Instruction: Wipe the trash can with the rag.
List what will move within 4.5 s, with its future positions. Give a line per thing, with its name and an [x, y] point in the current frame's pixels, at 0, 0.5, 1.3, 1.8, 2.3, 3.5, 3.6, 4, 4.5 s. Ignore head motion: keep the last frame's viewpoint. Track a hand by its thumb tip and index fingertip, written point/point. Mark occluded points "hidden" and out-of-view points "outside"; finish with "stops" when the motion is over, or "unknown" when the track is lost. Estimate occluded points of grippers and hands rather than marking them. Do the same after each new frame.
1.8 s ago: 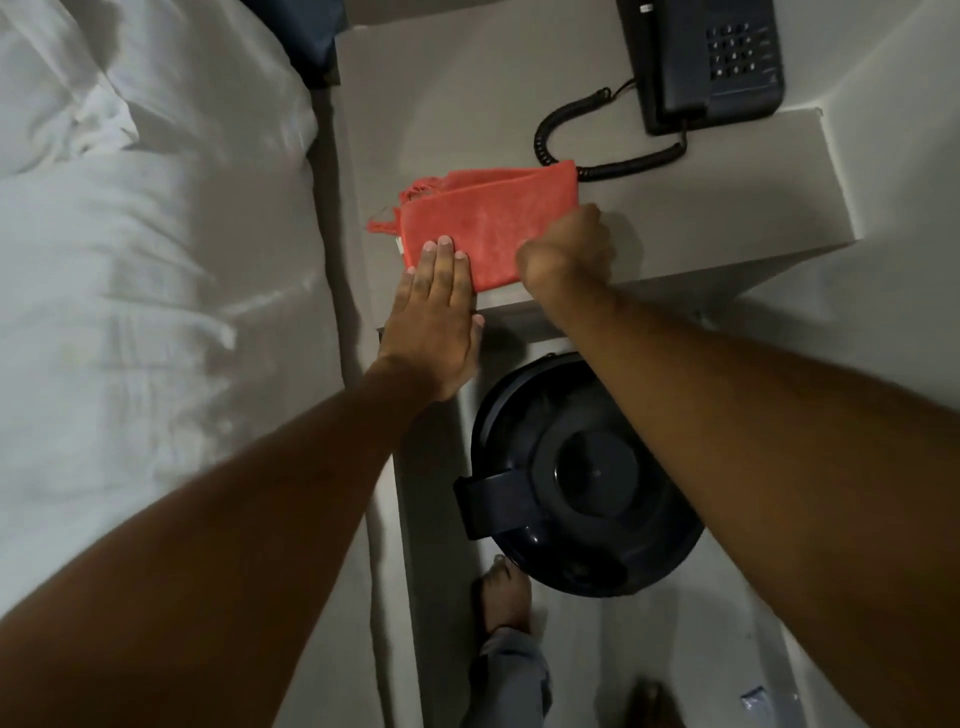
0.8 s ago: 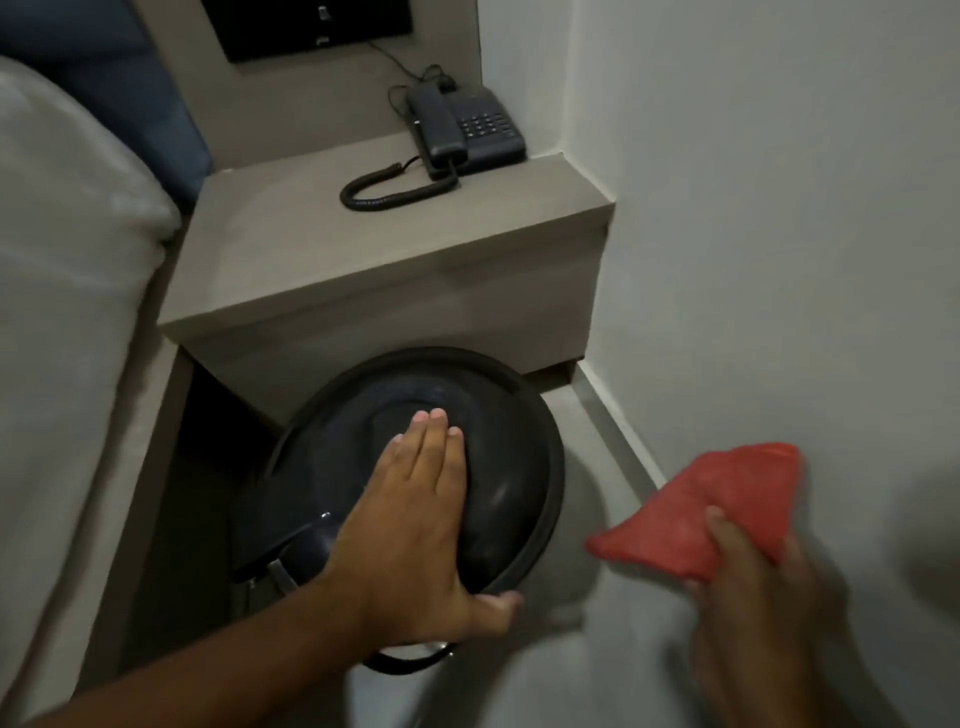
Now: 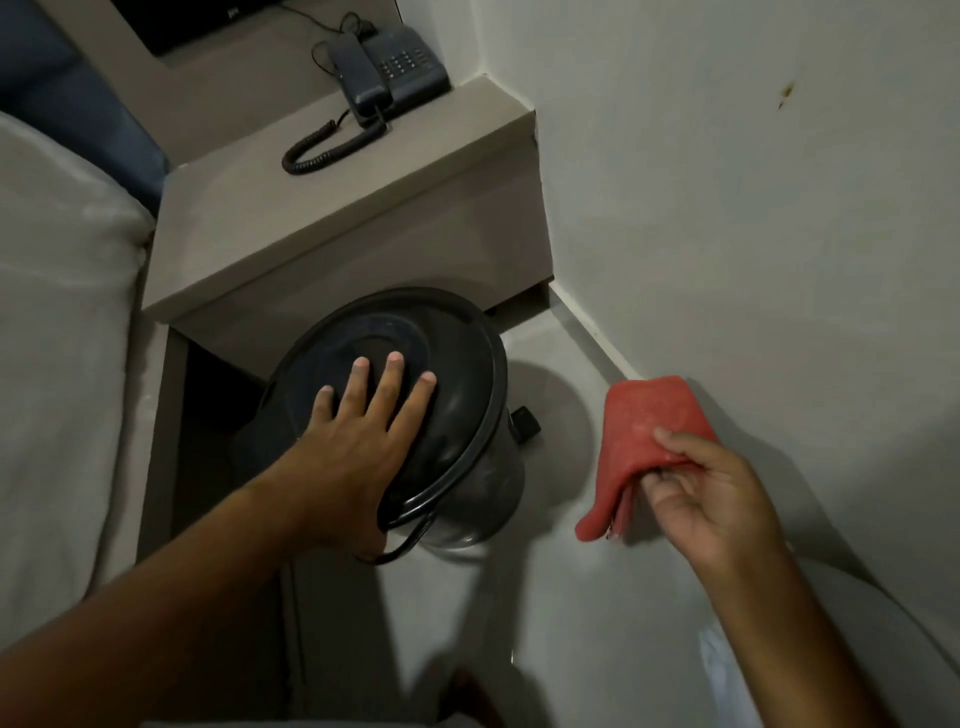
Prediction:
red rag: [645, 443] [576, 420] [472, 409] [424, 411] [426, 364] [500, 412] [476, 371] [432, 503] [468, 442]
black pedal trash can: [402, 420] [407, 423] [384, 416] [383, 413] [381, 414] [383, 391] [373, 389] [393, 394] [373, 396]
left hand: [405, 545]/[421, 370] [392, 361]/[338, 282] [361, 353]/[318, 280] [374, 342]/[316, 275] [368, 347]/[313, 276] [428, 410]/[401, 295] [425, 405]/[394, 292] [426, 400]/[394, 287] [401, 458]/[384, 327]
right hand: [654, 437]/[648, 409] [568, 408]/[583, 386] [434, 366]/[469, 371] [369, 443]/[376, 381] [381, 362]/[373, 316] [503, 379]/[489, 375] [469, 350]/[458, 334] [486, 453]/[430, 457] [501, 388]/[475, 399]

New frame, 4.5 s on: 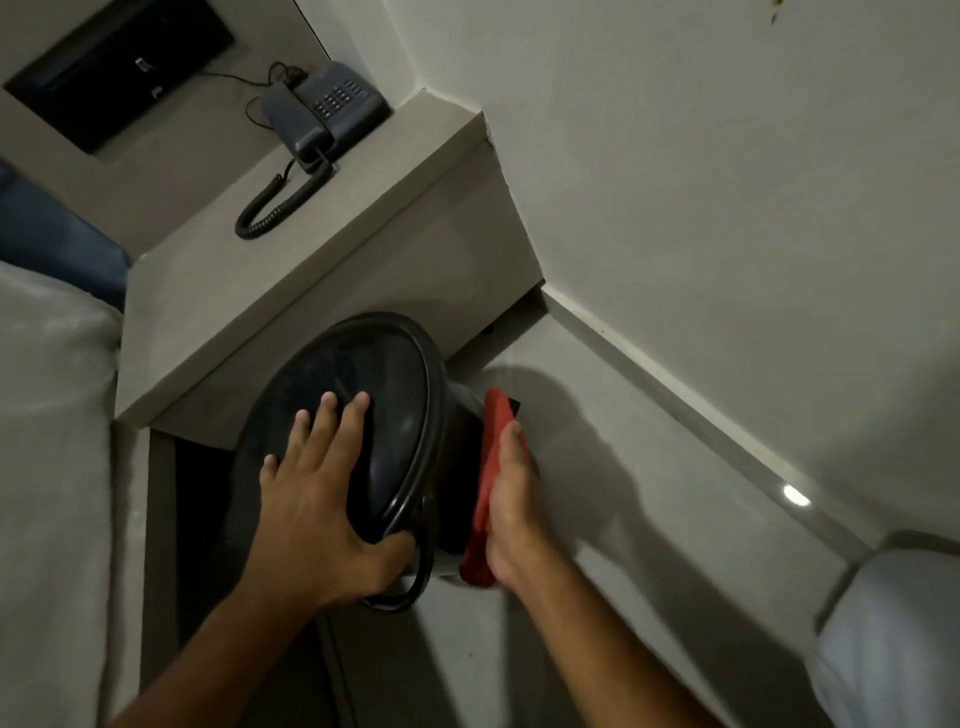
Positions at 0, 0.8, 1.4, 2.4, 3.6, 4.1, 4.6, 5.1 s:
red rag: [489, 488] [592, 482] [588, 473] [494, 435] [488, 480] [578, 406] [529, 434] [530, 435]
black pedal trash can: [372, 462] [396, 451] [450, 424] [435, 465] [438, 467] [437, 462] [428, 443] [415, 421]
left hand: [411, 536]/[363, 387] [501, 429]/[415, 344] [519, 501]/[453, 361] [333, 552]/[315, 423] [367, 530]/[325, 411] [368, 504]/[327, 422] [403, 552]/[336, 364] [428, 543]/[409, 363]
right hand: [511, 421]/[487, 433] [637, 427]/[604, 435] [638, 407]/[588, 424] [423, 429]/[444, 370] [406, 475]/[436, 402] [537, 399]/[544, 377] [458, 464]/[488, 385] [526, 423]/[523, 390]

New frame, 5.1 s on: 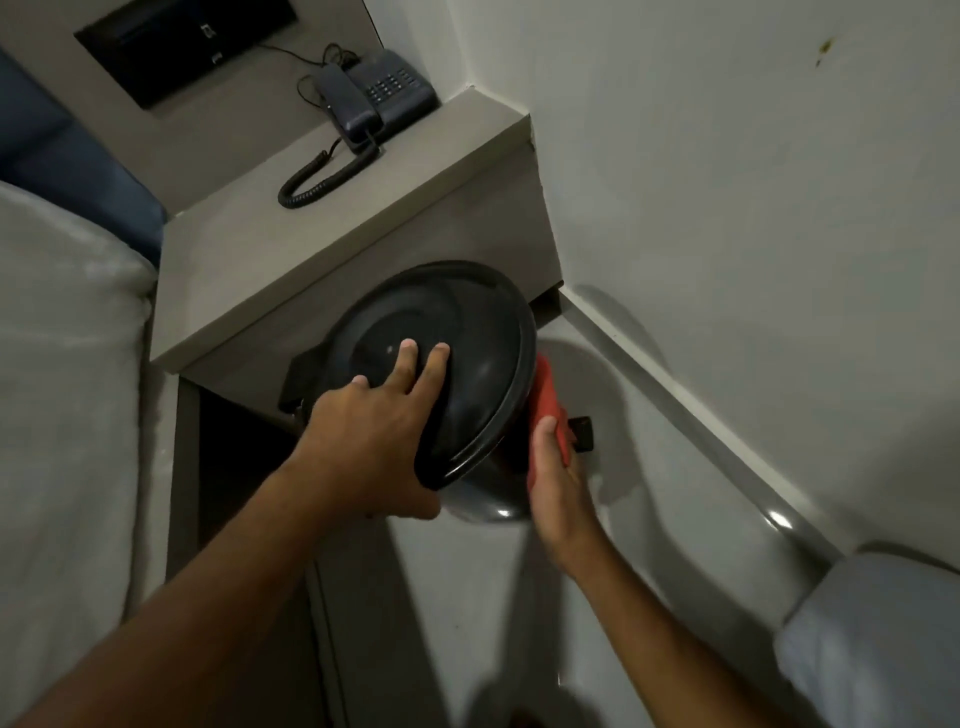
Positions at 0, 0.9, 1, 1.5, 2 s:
red rag: [546, 417] [506, 495] [523, 441] [462, 309] [381, 337]
black pedal trash can: [442, 390] [405, 397] [401, 394] [365, 381] [325, 345]
left hand: [444, 503]/[445, 335] [516, 438]/[433, 342] [512, 449]/[435, 352] [445, 439]/[415, 352] [312, 382]/[336, 380]
right hand: [545, 404]/[542, 376] [554, 423]/[491, 423] [564, 383]/[499, 389] [444, 335]/[453, 297] [378, 222]/[395, 310]

